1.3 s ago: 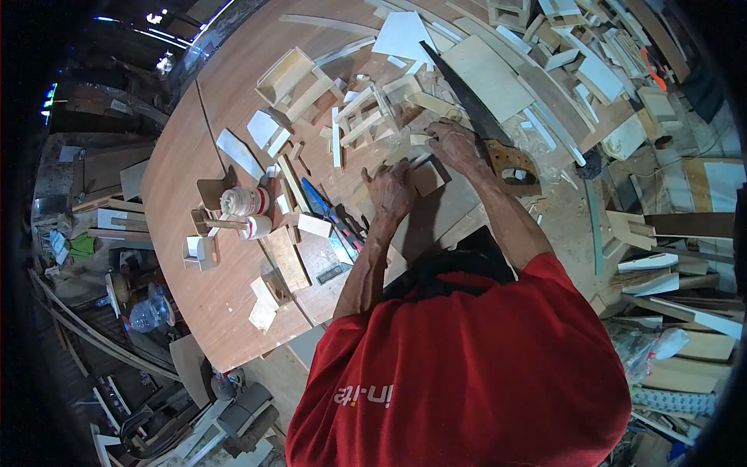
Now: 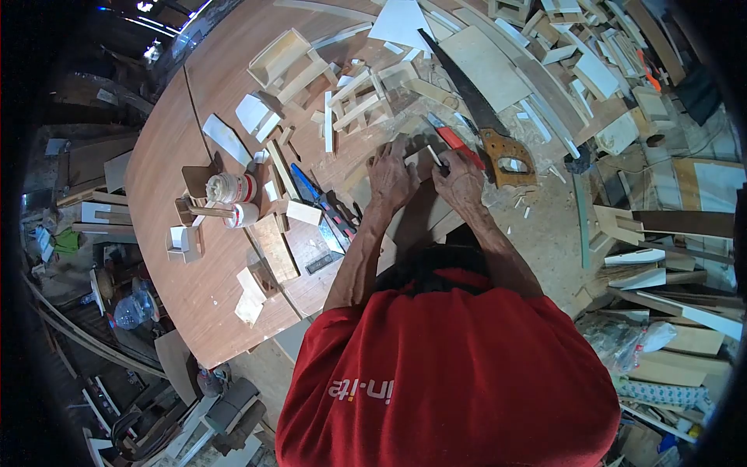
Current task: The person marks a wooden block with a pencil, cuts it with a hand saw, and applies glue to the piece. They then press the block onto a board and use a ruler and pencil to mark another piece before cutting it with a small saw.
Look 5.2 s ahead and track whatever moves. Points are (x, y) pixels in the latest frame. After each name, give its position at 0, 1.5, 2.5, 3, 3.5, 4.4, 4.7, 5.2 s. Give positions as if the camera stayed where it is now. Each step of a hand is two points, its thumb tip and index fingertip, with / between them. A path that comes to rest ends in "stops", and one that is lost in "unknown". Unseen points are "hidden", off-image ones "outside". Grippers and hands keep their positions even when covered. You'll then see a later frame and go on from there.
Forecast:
left hand: (409, 165)/(401, 135) (423, 177)/(415, 132) (424, 177)/(411, 131) (427, 178)/(422, 134) (426, 177)/(420, 138) (418, 183)/(395, 139) (400, 178)/(387, 152) (391, 185)/(389, 175)
right hand: (436, 167)/(442, 157) (440, 171)/(443, 163) (438, 170)/(443, 168) (440, 171)/(444, 169) (445, 174)/(448, 163) (437, 165)/(443, 165) (445, 154)/(446, 162) (436, 165)/(442, 165)

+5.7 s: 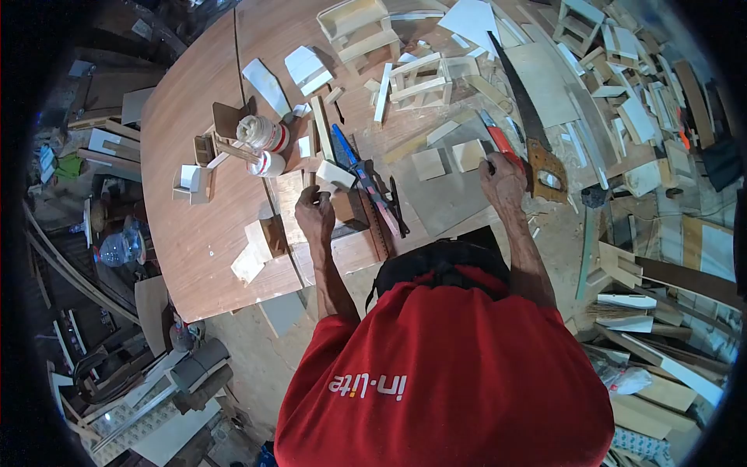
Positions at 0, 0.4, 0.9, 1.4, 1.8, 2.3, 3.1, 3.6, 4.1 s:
hand saw with wooden handle: (529, 117) (529, 117) (529, 117) (529, 117) (529, 117) (529, 117) (539, 119) (549, 96) (550, 93)
small thin wooden piece: (488, 153) (492, 144) (492, 146) (495, 120) (522, 119) (570, 158) (587, 170) (600, 139) (597, 141)
flat wooden slat: (490, 93) (490, 93) (490, 93) (490, 93) (490, 93) (490, 93) (490, 93) (490, 93) (508, 101)
left hand: (325, 193)/(317, 188) (393, 177)/(385, 164) (433, 154)/(427, 140) (437, 148)/(430, 131) (479, 76)/(477, 60) (500, 117)/(495, 103) (542, 154)/(530, 135) (540, 117)/(543, 109) (513, 116)/(513, 113)
right hand: (484, 162)/(489, 159) (494, 155)/(497, 154) (497, 157)/(499, 157) (502, 129)/(497, 133) (528, 127)/(522, 131) (568, 159)/(571, 159) (588, 178)/(585, 179) (601, 148)/(598, 147) (598, 153)/(597, 154)

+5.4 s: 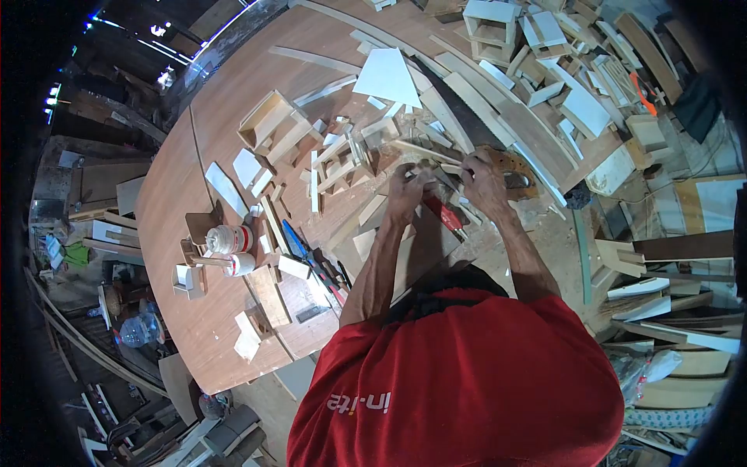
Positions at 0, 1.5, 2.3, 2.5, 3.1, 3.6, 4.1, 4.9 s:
small thin wooden piece: (453, 169) (475, 215) hidden hidden hidden hidden hidden (476, 218)
long white strip: hidden (436, 183) (438, 181) (438, 180) (440, 183) (439, 180) (446, 172) (427, 178)
left hand: (428, 170)/(425, 169) (460, 200)/(462, 201) (386, 252)/(367, 223) (397, 250)/(376, 216) (398, 242)/(379, 210) (401, 220)/(395, 199) (435, 210)/(431, 198) (439, 194)/(447, 197)
right hand: (463, 173)/(463, 170) (479, 226)/(486, 217) (463, 209)/(470, 199) (465, 210)/(471, 199) (474, 196)/(475, 190) (468, 206)/(476, 196) (469, 206)/(476, 194) (463, 214)/(465, 198)

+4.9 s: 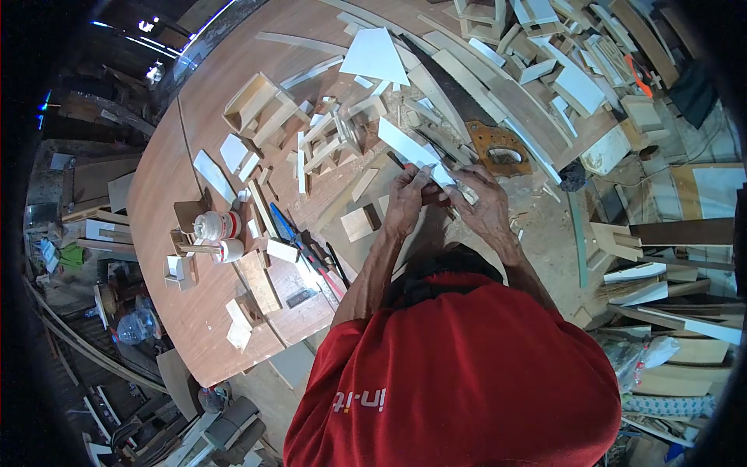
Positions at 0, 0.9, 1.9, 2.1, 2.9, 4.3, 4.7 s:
small thin wooden piece: (467, 193) (467, 174) hidden hidden hidden hidden hidden
long white strip: (414, 152) (437, 153) (431, 155) stops
dark pencil: (397, 161) (480, 185) (425, 211) (412, 216) hidden hidden hidden
left hand: (428, 168)/(436, 172) (440, 159)/(433, 170) (357, 237)/(340, 213) (352, 241)/(339, 215) stops
right hand: (453, 189)/(454, 172) (472, 184)/(470, 183) (416, 213)/(416, 208) (405, 219)/(404, 215) (376, 231)/(372, 224) (375, 230)/(351, 199) (375, 231)/(351, 200)

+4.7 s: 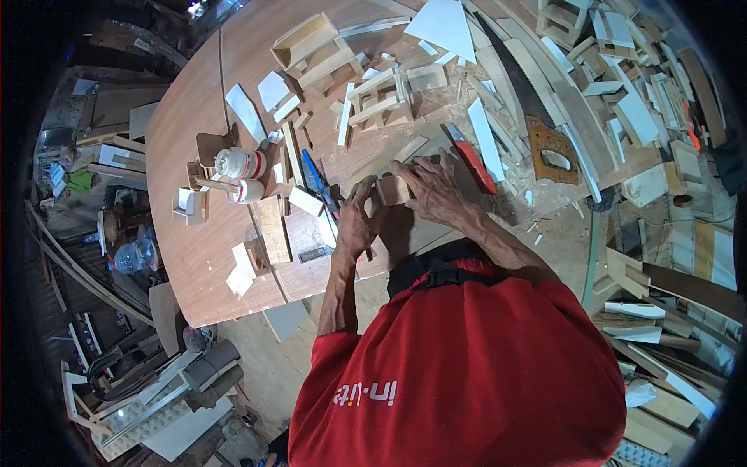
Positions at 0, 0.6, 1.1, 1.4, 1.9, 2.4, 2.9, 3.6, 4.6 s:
left hand: (381, 210)/(374, 177) (380, 209)/(374, 174) (382, 213)/(376, 179) (389, 209)/(375, 177) (388, 210)/(377, 177) (382, 211)/(376, 176) (382, 196)/(371, 179) (383, 188)/(368, 174) (381, 187)/(357, 171)
right hand: (411, 201)/(395, 164) (412, 199)/(396, 163) (406, 207)/(392, 188) (406, 206)/(394, 193) (406, 206)/(394, 186) (406, 206)/(395, 182) (408, 205)/(395, 180) (413, 200)/(394, 168) (409, 167)/(402, 162)

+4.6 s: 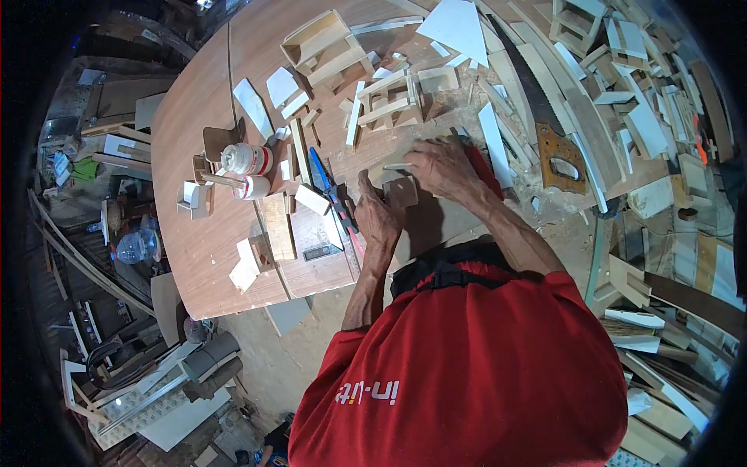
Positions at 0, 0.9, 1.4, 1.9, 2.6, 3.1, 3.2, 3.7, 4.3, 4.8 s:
left hand: (389, 189)/(365, 172) (391, 190)/(385, 178) (389, 188)/(378, 176) (389, 188)/(370, 170) (389, 185)/(382, 177) (389, 188)/(372, 171) (389, 188)/(373, 172) (387, 189)/(361, 175) stops
right hand: (417, 170)/(410, 164) (409, 182)/(404, 179) (411, 184)/(406, 181) (415, 184)/(407, 181) (411, 181)/(411, 179) (411, 181)/(407, 176) (413, 181)/(407, 177) (410, 183)/(404, 176) (411, 184)/(405, 180) (411, 180)/(411, 181)

